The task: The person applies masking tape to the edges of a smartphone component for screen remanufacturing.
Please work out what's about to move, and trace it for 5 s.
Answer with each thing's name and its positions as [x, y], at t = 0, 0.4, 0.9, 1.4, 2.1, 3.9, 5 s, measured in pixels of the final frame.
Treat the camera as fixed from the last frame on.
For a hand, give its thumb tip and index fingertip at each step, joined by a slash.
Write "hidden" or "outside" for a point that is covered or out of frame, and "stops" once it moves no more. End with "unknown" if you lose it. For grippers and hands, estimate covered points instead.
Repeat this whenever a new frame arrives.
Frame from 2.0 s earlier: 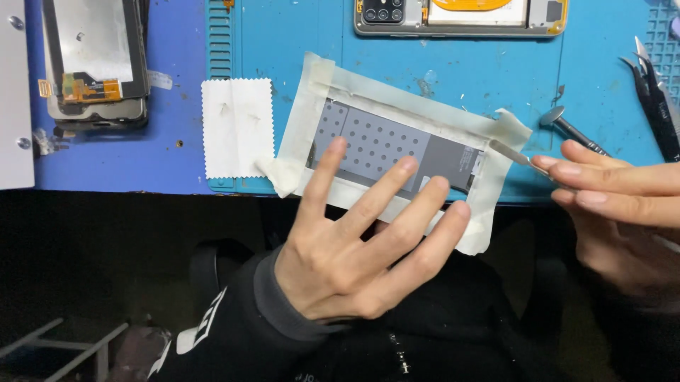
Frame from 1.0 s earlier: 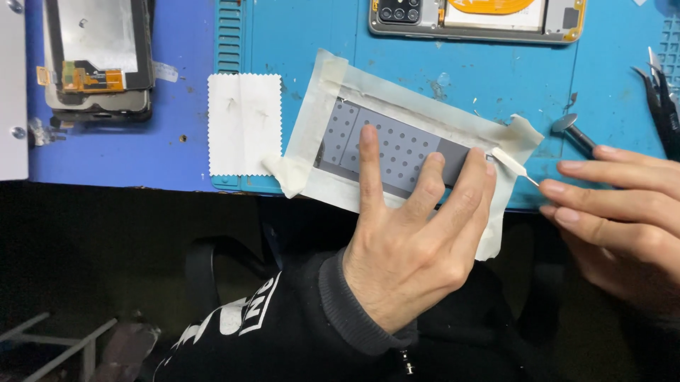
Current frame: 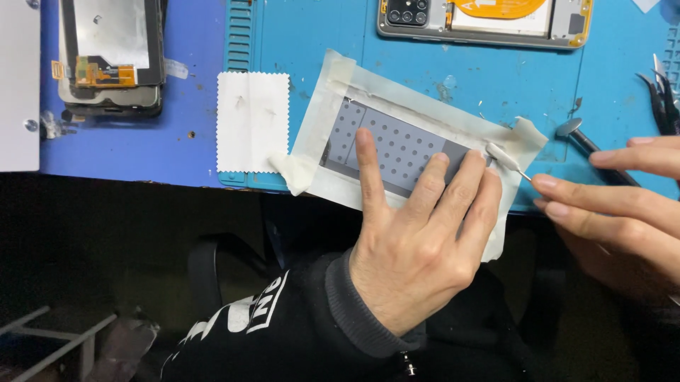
thin metal spatula tool: [540, 187] [520, 177] [509, 168] [493, 156] [469, 133] [508, 53] [470, 126]
left hand: [478, 216]/[486, 167] [466, 218]/[491, 171] [467, 219]/[486, 170] [464, 217]/[462, 174] [436, 211]/[434, 182] [425, 250]/[384, 135] [396, 160]/[387, 151]
right hand: [564, 218]/[558, 200] [556, 221]/[531, 189] [544, 204]/[518, 174] [523, 189]/[508, 170] [493, 171]/[471, 153] [481, 80]/[464, 64] [452, 146]/[432, 123]

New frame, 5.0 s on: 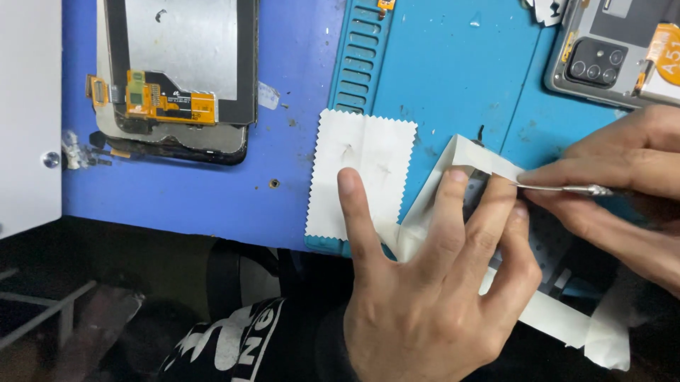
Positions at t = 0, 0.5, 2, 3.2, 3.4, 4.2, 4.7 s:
thin metal spatula tool: [586, 190] [572, 242] hidden [595, 180] [591, 179] [602, 176] [598, 184]
left hand: [520, 241]/[507, 224] [514, 250]/[498, 236] [520, 258]/[507, 243] [505, 258]/[492, 237] [507, 261]/[493, 239] [506, 254]/[497, 241] [507, 258]/[501, 240]
right hand: [551, 205]/[535, 174] [555, 236]/[529, 192] unknown

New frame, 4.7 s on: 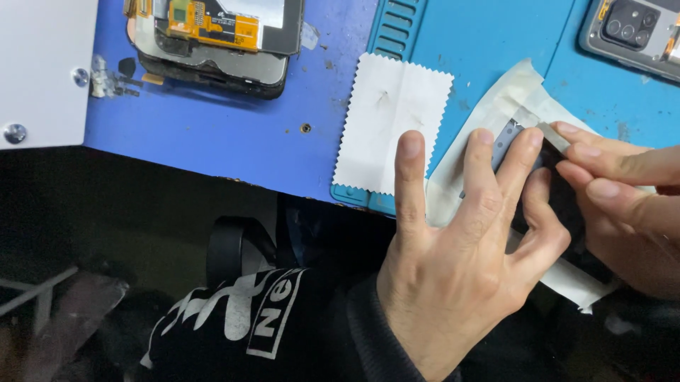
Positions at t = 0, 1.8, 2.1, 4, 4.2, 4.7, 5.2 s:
thin metal spatula tool: [586, 164] hidden outside hidden hidden [584, 232] [544, 217]
left hand: [511, 217]/[506, 200] [519, 229]/[526, 173] [524, 248]/[540, 184] [512, 235]/[549, 175] [519, 236]/[548, 177] [536, 268]/[528, 184] [523, 287]/[527, 182]

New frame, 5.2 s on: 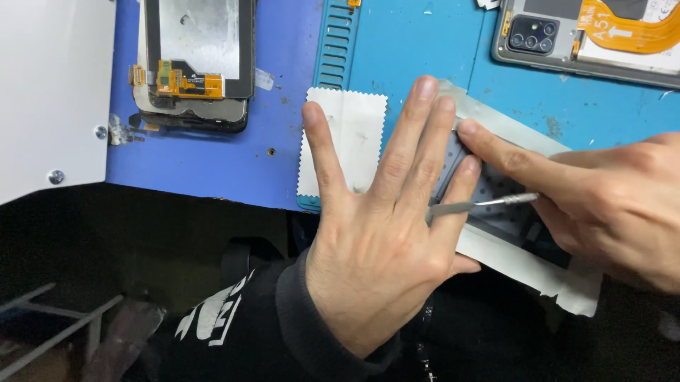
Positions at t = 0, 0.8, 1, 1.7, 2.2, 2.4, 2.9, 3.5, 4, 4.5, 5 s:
thin metal spatula tool: [512, 199] hidden hidden [525, 157] [506, 154] [506, 148] [503, 146] [483, 134] [566, 158] [489, 137] [490, 131]
left hand: [473, 260]/[463, 161] [484, 269]/[445, 178] [482, 271]/[452, 182] [455, 261]/[464, 157] [448, 238]/[461, 159] [446, 230]/[458, 160] [443, 223]/[453, 159] [448, 224]/[453, 165] [457, 274]/[459, 157] [485, 274]/[451, 171] [474, 268]/[443, 178]

